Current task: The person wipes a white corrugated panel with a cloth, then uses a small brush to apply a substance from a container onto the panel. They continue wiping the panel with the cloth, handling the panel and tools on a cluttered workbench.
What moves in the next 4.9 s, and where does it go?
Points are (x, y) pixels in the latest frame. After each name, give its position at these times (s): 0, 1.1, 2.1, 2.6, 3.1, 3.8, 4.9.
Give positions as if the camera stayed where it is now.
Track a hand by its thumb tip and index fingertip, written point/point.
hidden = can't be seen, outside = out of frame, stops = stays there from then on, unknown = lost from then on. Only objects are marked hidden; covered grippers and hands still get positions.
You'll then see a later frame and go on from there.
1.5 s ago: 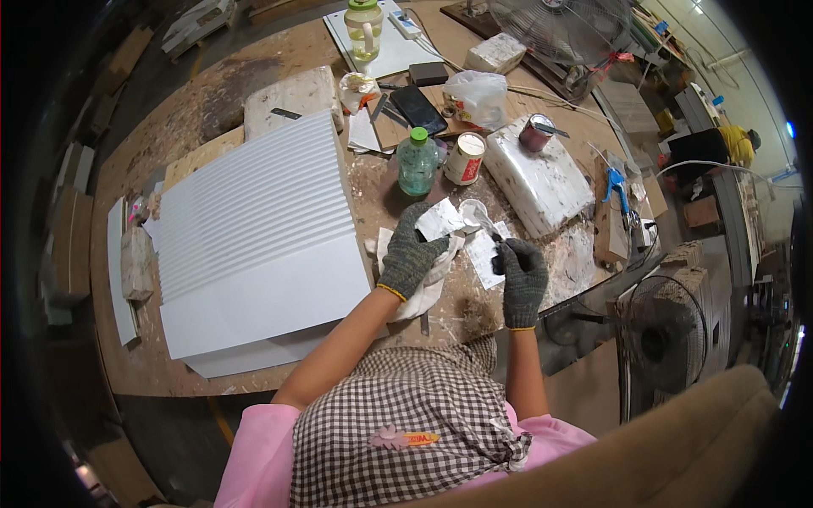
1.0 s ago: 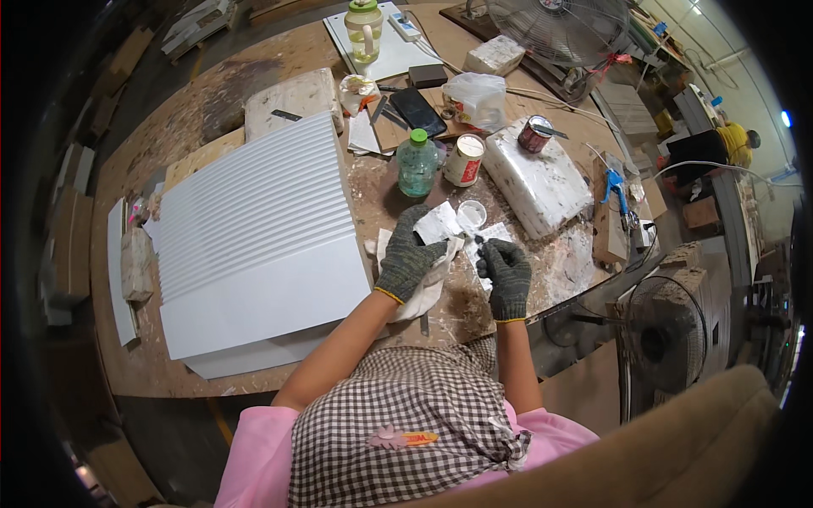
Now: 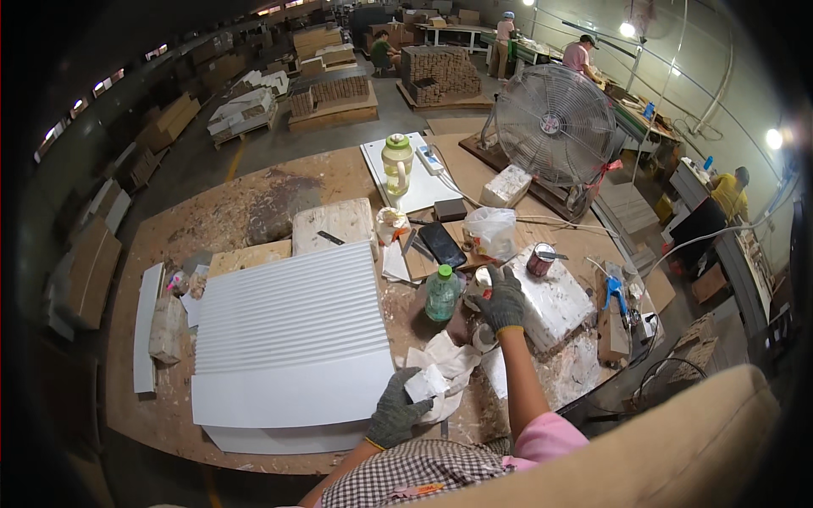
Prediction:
white flat panel (first): (292, 395) (292, 395) (292, 395) (292, 395) (296, 396) (314, 382) (304, 380)
small white sandpaper piece: (427, 384) (425, 388) (440, 387) (455, 375) (466, 366) (437, 345) (207, 346)
red and white paper cup: (480, 287) (488, 328) stops
left hand: (431, 404)/(417, 373) (430, 407)/(414, 377) (440, 410)/(421, 377) (409, 420)/(409, 403) (222, 412)/(211, 403) (204, 385)/(209, 386) (204, 369)/(208, 374)
right hand: (479, 295)/(493, 272) (487, 333)/(501, 303) (445, 398)/(441, 371) (512, 378)/(522, 361) (470, 367)/(477, 352) (442, 345)/(455, 332) (219, 352)/(208, 347)

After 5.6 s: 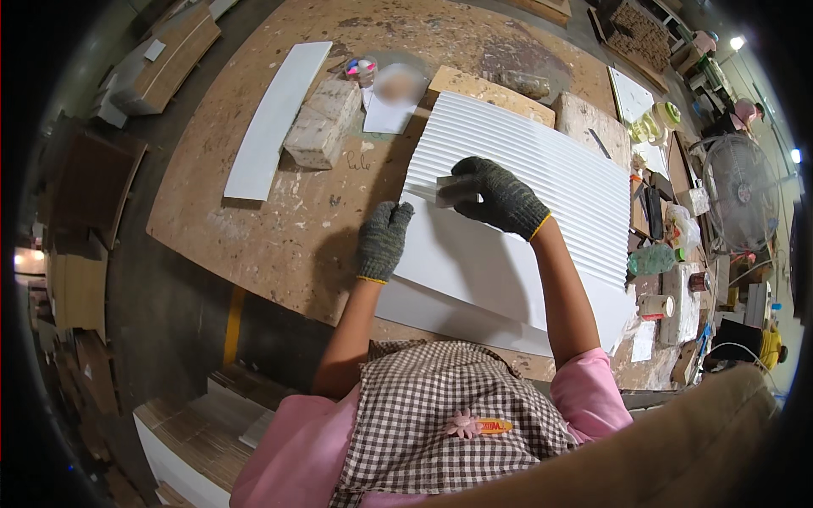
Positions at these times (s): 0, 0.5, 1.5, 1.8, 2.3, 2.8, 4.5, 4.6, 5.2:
small white sandpaper piece: (448, 192) (464, 194) (479, 198) (511, 215) (527, 215) (517, 215) (572, 250) (563, 251) (640, 308)
right hand: (468, 206)/(453, 197) (478, 205)/(463, 199) (492, 216)/(480, 203) (517, 228)/(506, 217) (532, 231)/(521, 220) (526, 232)/(515, 222) (574, 269)/(572, 255) (572, 270)/(570, 257) (640, 311)/(649, 302)

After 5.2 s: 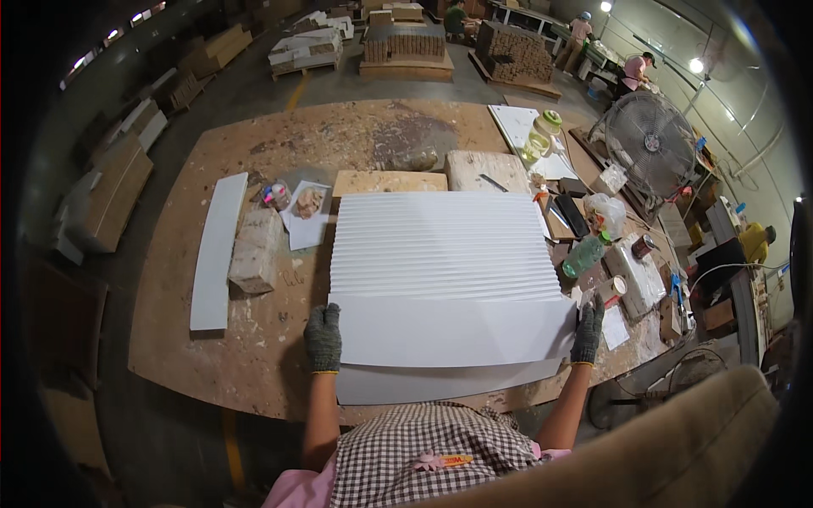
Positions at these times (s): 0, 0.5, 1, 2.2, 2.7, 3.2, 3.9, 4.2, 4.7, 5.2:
white flat panel (first): (455, 331) (445, 312) (442, 319) (447, 319) (438, 322) (447, 323) (444, 320) (443, 320) (459, 394) (466, 360)
off-white wiping cloth: (581, 305) (581, 305) (581, 305) (581, 305) (575, 314) (432, 311) (475, 290) (544, 290) (583, 359) (596, 329)
small white sandpaper piece: (588, 301) (581, 266) (506, 276) (611, 321) (607, 328) (603, 335) stops
left hand: (332, 307)/(331, 313) (313, 300)/(320, 309) (305, 308)/(311, 314) (304, 304)/(307, 310) (310, 314)/(304, 309) (314, 320)/(310, 318) (314, 317)/(315, 317) (313, 318)/(313, 319) (317, 375)/(323, 373) (322, 337)/(327, 333)
right hand: (589, 303)/(595, 292) (585, 271)/(588, 260) (504, 294)/(506, 277) (601, 318)/(613, 316) (576, 316)/(576, 303) (414, 335)/(412, 306) (456, 325)/(456, 286) (549, 273)/(555, 258) (602, 343)/(601, 335) (617, 309)/(613, 301)

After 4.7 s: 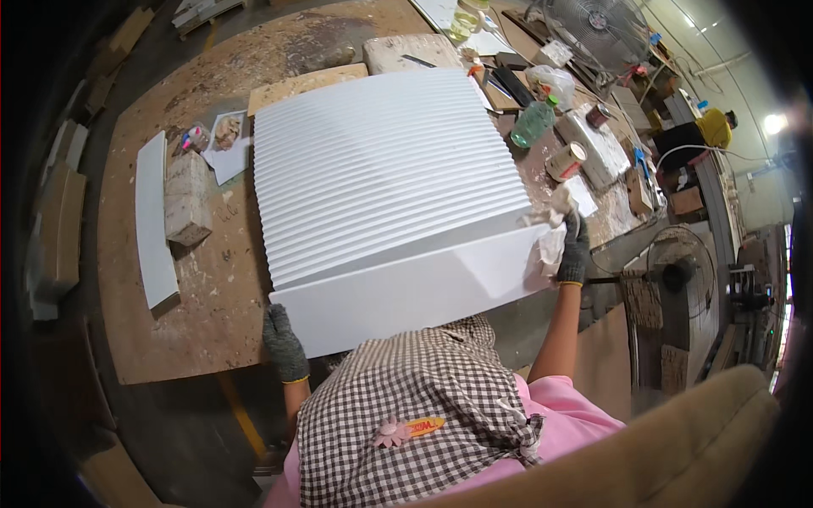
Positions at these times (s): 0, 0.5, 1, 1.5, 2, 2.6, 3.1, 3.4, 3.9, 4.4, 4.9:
white flat panel (first): (422, 290) (420, 250) (321, 147) (317, 150) (386, 192) (391, 193) (389, 192) (389, 194) (383, 199) (390, 194) (391, 193)
off-white wiping cloth: (553, 231) (559, 193) (417, 244) (569, 177) (441, 165) (403, 165) (418, 149) (472, 127) (461, 127) (386, 159) (345, 184)
left hand: (271, 308)/(279, 304) (264, 265)/(270, 259) (211, 277)/(228, 260) (214, 284)/(226, 267) (272, 253)/(278, 250) (290, 256)/(276, 252) (291, 258)/(278, 252) (293, 254)/(278, 249) (304, 257)/(288, 245) (315, 259)/(294, 242) (318, 260)/(292, 243)
right hand: (571, 216)/(567, 208) (581, 178)/(575, 170) (427, 254)/(420, 238) (543, 166)/(547, 167) (456, 148)/(463, 133) (395, 173)/(392, 157) (414, 156)/(411, 145) (451, 127)/(457, 120) (449, 132)/(451, 123) (379, 180)/(370, 160) (343, 195)/(333, 190)

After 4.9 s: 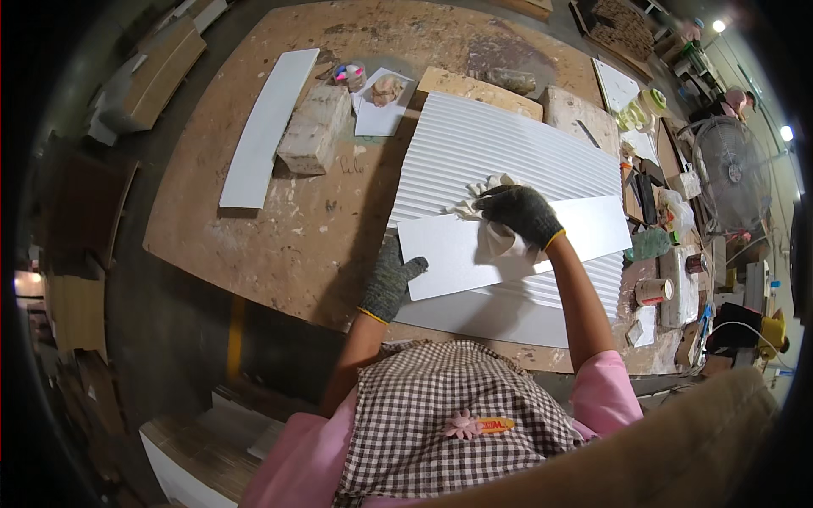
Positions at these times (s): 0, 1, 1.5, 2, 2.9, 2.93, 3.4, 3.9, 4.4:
white flat panel (first): (521, 244) (518, 243) (514, 243) (503, 244) (510, 257) (515, 255) (500, 258) (502, 256) (511, 253)
off-white wiping cloth: (498, 218) (443, 245) (518, 232) (609, 212) (628, 279) (637, 282) (496, 256) (606, 266) (419, 344)
left hand: (425, 264)/(405, 232) (416, 254)/(410, 229) (412, 246)/(407, 228) (403, 252)/(393, 230) (377, 238)/(377, 195) (374, 240)/(373, 197) (383, 243)/(385, 226) (382, 229)/(409, 224) (370, 221)/(401, 227)
right hand: (479, 220)/(472, 209) (438, 255)/(436, 240) (504, 231)/(500, 216) (600, 196)/(603, 189) (642, 278)/(650, 264) (640, 271)/(648, 257) (507, 259)/(516, 237) (619, 261)/(627, 247) (417, 357)/(402, 340)

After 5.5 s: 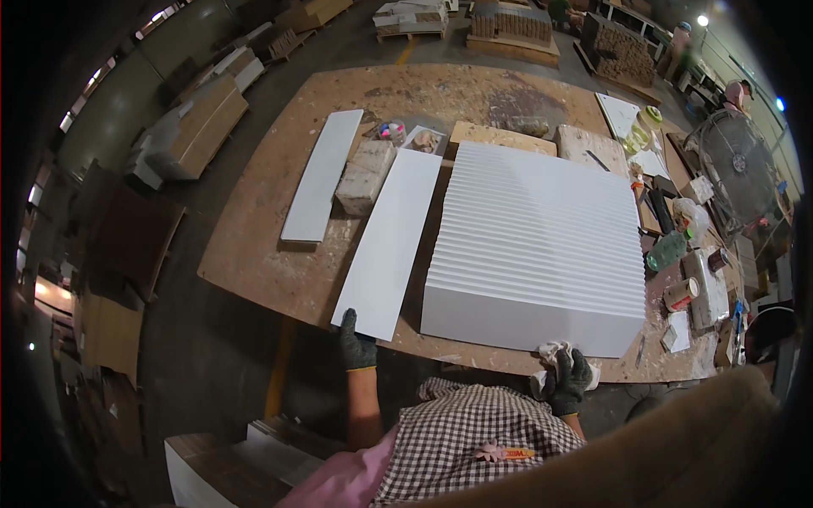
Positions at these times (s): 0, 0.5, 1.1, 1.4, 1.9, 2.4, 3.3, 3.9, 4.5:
white flat panel (first): (385, 239) (391, 241) (400, 227) stops
white flat panel (second): (527, 325) (527, 325) (538, 320) (545, 278) (547, 270) (540, 264) (546, 264) (564, 265) (554, 258)
off-white wiping cloth: (559, 366) (610, 353) (643, 352) (657, 275) (559, 251) (633, 257) (468, 257) (537, 253) (475, 249)
left hand: (349, 312)/(352, 303) (359, 323)/(351, 315) (425, 306)/(411, 297) (438, 252)/(440, 251) (436, 257)/(436, 253) (438, 246)/(447, 246) (404, 242)/(430, 241) (469, 270)/(465, 248) (460, 268)/(457, 248)
right hand: (552, 371)/(564, 352) (627, 341)/(644, 335) (644, 334)/(647, 325) (660, 269)/(662, 257) (549, 251)/(559, 227) (631, 247)/(639, 235) (450, 266)/(448, 242) (524, 256)/(524, 230) (464, 256)/(460, 234)

